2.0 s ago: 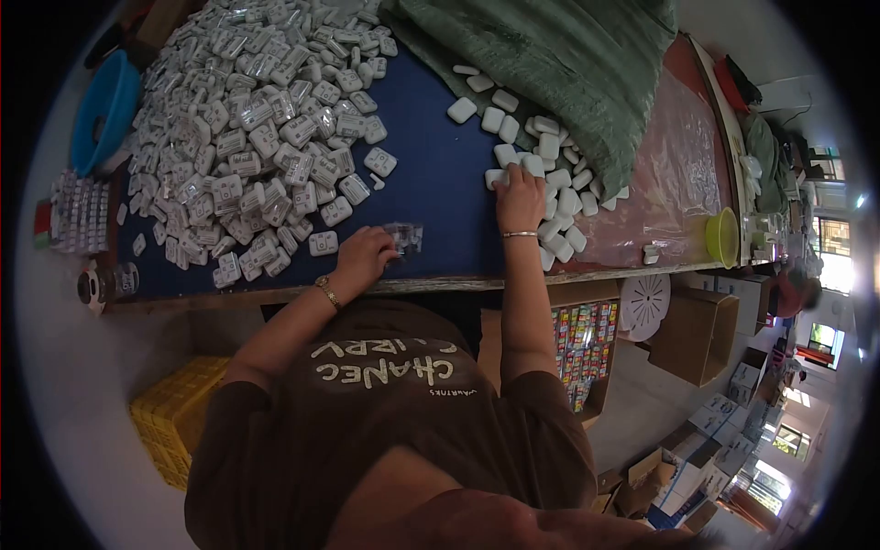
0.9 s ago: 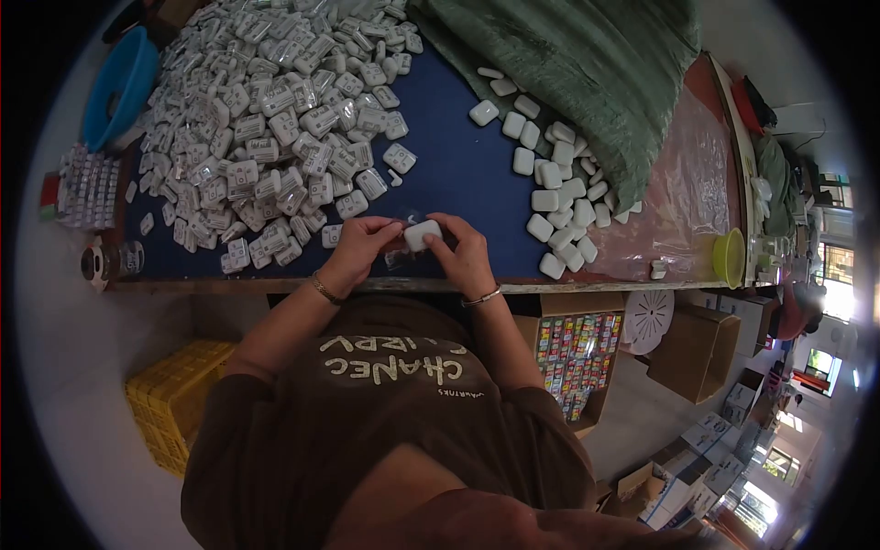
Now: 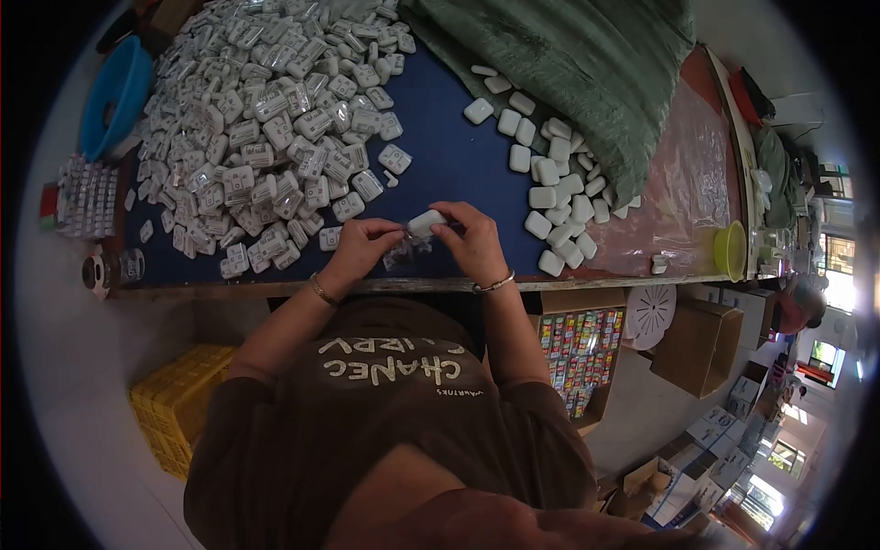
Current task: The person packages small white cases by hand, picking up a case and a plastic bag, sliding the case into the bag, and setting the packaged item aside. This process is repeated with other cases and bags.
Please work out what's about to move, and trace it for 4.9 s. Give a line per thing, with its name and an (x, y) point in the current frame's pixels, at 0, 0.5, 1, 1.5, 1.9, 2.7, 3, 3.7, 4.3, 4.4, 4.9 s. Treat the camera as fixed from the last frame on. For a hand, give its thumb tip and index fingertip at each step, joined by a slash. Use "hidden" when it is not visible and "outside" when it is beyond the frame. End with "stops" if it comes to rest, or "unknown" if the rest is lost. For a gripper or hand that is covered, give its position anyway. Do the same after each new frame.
small white case: (425, 223) (413, 227) (403, 238) hidden hidden hidden hidden hidden hidden hidden hidden
small white case: (518, 158) (518, 158) (518, 158) (518, 158) (515, 158) (447, 209) (413, 236) (423, 223) (418, 227) (418, 225) (405, 235)
left hand: (400, 236)/(402, 231) (409, 239)/(411, 236) (404, 228)/(410, 230) (403, 261)/(396, 251) (400, 257)/(393, 251) (383, 223)/(391, 224) (388, 221)/(399, 222) (395, 237)/(398, 229) (399, 238)/(401, 228) (403, 239)/(403, 226) (405, 230)/(412, 231)
right hand: (435, 227)/(435, 206) (423, 228)/(426, 214) (415, 236)/(414, 218) (451, 214)/(452, 200) (510, 171)/(516, 150) (455, 225)/(448, 197) (422, 242)/(413, 221) (432, 228)/(429, 204) (427, 230)/(431, 206) (426, 229)/(432, 208) (417, 234)/(416, 221)

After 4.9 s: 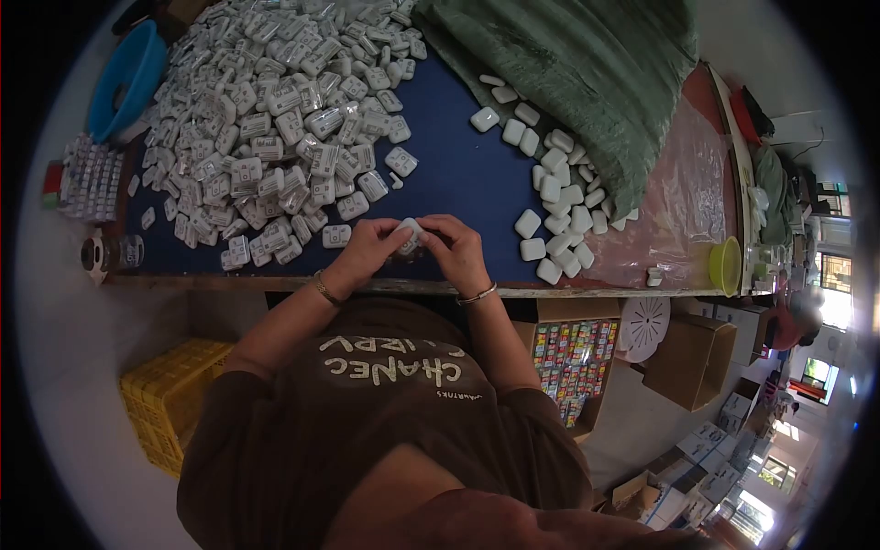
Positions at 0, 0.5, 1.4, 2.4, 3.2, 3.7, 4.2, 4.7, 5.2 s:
small white case: (408, 235) (382, 153) (399, 137) stops
clear printed plastic bag: (408, 236) (382, 153) (399, 137) stops
small white case: (528, 224) (528, 224) (468, 230) (438, 214) (430, 225) (419, 232) (378, 162) hidden hidden
clear printed plastic bag: hidden hidden (409, 239) (413, 235) (417, 234) (418, 237) (375, 163) hidden hidden
small white case: (532, 249) (532, 249) (532, 249) (532, 249) (532, 249) (532, 249) (532, 249) (532, 249) (500, 241)
left hand: (409, 230)/(415, 233) (401, 173)/(395, 159) (398, 232)/(401, 239) (399, 235)/(402, 228) (406, 238)/(407, 231) (417, 237)/(423, 238) (380, 165)/(373, 149) (404, 268)/(397, 255) (402, 255)/(395, 250)
right hand: (421, 235)/(420, 222) (434, 226)/(433, 212) (463, 243)/(466, 226) (444, 220)/(449, 197) (436, 231)/(439, 210) (429, 230)/(429, 216) (433, 233)/(433, 217) (476, 244)/(479, 230) (496, 246)/(504, 229)

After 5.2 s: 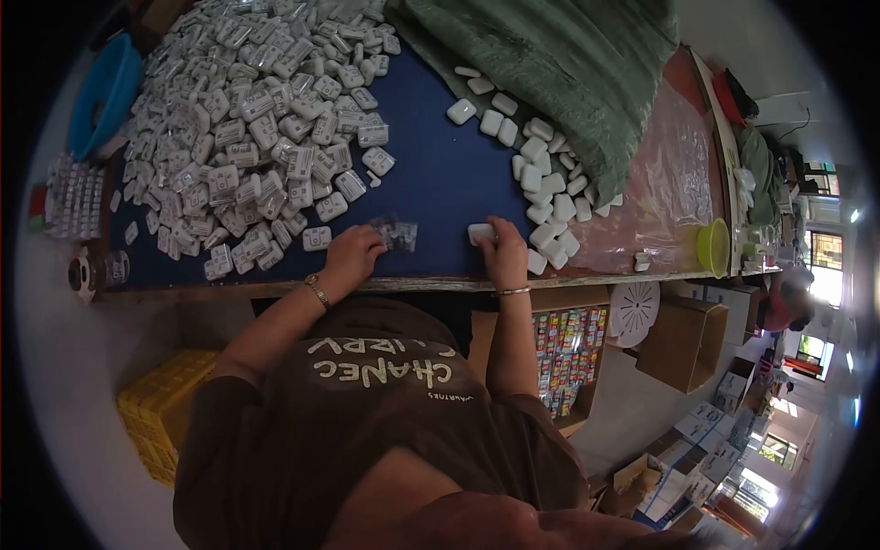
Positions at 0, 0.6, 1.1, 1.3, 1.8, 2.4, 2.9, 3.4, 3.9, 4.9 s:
small white case: (481, 234) (401, 234) (412, 220) (408, 229) (411, 227) (407, 226) (409, 225) (411, 223) (420, 215) (410, 227)
left hand: (384, 254)/(376, 249) (373, 227)/(381, 228) (377, 235)/(377, 229) (380, 240)/(380, 233) (380, 236)/(380, 232) (382, 236)/(381, 230) (382, 236)/(382, 231) (385, 239)/(384, 235) stops
right hand: (479, 240)/(485, 221) (407, 240)/(407, 218) (421, 224)/(420, 203) (416, 232)/(416, 210) (420, 229)/(423, 210) (418, 229)/(419, 210) (419, 228)/(417, 211) (421, 226)/(419, 209) (430, 216)/(431, 200) (421, 227)/(421, 211)

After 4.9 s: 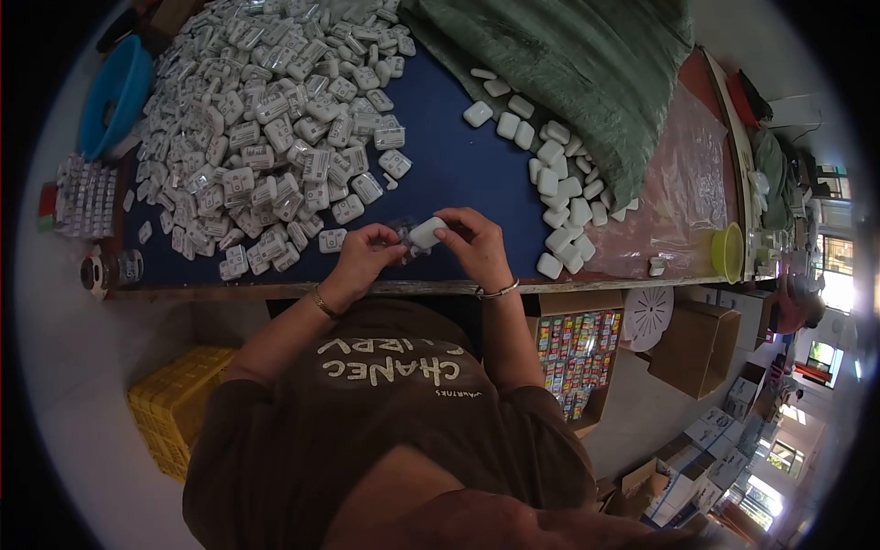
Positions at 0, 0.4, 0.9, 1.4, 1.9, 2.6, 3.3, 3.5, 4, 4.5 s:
small white case: (428, 232) (420, 239) (413, 241) (405, 245) (405, 242) hidden hidden hidden hidden hidden
small white case: hidden hidden hidden hidden hidden hidden (508, 221) (484, 212) (407, 242) (400, 251)
clear printed plastic bag: hidden hidden hidden hidden hidden (410, 239) (406, 235) (404, 237) (396, 237) (382, 248)
small white case: hidden hidden hidden hidden hidden (560, 241) (537, 213) (492, 222) stops
left hand: (401, 248)/(399, 241) (401, 249)/(399, 240) (407, 255)/(408, 243) (405, 237)/(411, 234) (398, 244)/(404, 237) (403, 253)/(398, 242) (394, 243)/(390, 244) (393, 240)/(387, 243) (384, 239)/(396, 239) (377, 254)/(389, 250)
right hand: (438, 231)/(438, 215) (430, 238)/(432, 222) (421, 238)/(425, 229) (412, 249)/(410, 230) (411, 241)/(409, 228) (429, 248)/(428, 233) (505, 227)/(525, 207) (488, 220)/(495, 206) (413, 267)/(398, 250) (403, 270)/(406, 260)

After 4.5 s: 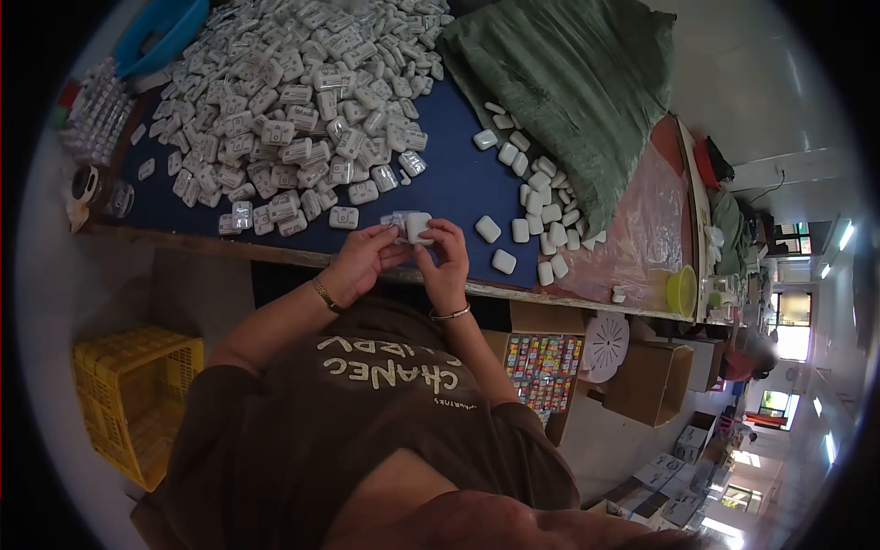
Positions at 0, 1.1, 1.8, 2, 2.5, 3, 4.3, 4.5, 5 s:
small white case: (418, 227) (420, 223) (411, 227) (408, 228) (403, 230) (406, 164) hidden hidden hidden
clear printed plastic bag: (397, 225) (406, 228) (407, 229) (407, 229) (403, 231) (406, 164) hidden hidden hidden
small white case: (487, 228) (487, 228) (487, 228) (487, 228) (487, 228) (487, 228) (417, 226) (435, 220) (435, 221)
left hand: (393, 229)/(402, 229) (399, 233)/(400, 228) (403, 236)/(402, 224) (403, 233)/(405, 229) (400, 219)/(404, 218) (401, 164)/(399, 157) (402, 210)/(410, 217) (400, 217)/(403, 218) (410, 228)/(409, 226)
right hand: (416, 245)/(422, 235) (434, 229)/(427, 210) (422, 226)/(424, 213) (418, 225)/(419, 214) (412, 229)/(411, 215) (440, 212)/(441, 193) (425, 232)/(425, 212) (437, 227)/(441, 207) (444, 223)/(442, 203)

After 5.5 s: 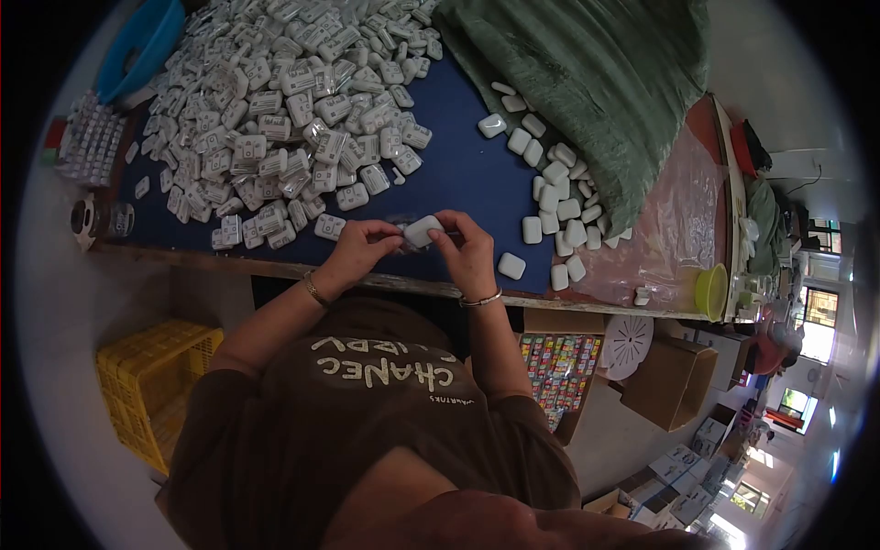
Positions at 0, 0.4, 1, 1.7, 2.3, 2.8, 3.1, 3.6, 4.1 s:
small white case: (422, 231) (414, 234) (410, 239) (402, 244) hidden hidden hidden hidden hidden
small white case: (512, 265) (512, 265) (512, 265) (512, 265) (512, 265) (511, 265) (481, 253) (418, 235) (437, 220)
left hand: (399, 244)/(401, 236) (406, 248)/(408, 234) (409, 240)/(414, 241) (407, 239)/(412, 234) (378, 180)/(373, 158) (398, 244)/(389, 236) (394, 236)/(388, 234) (396, 218)/(406, 224) (397, 232)/(398, 228)
right hand: (432, 232)/(439, 217) (424, 234)/(431, 222) (423, 234)/(424, 224) (414, 243)/(414, 229) (450, 239)/(448, 228) (514, 267)/(530, 254) (481, 258)/(494, 246) (419, 246)/(427, 223) (446, 228)/(456, 212)

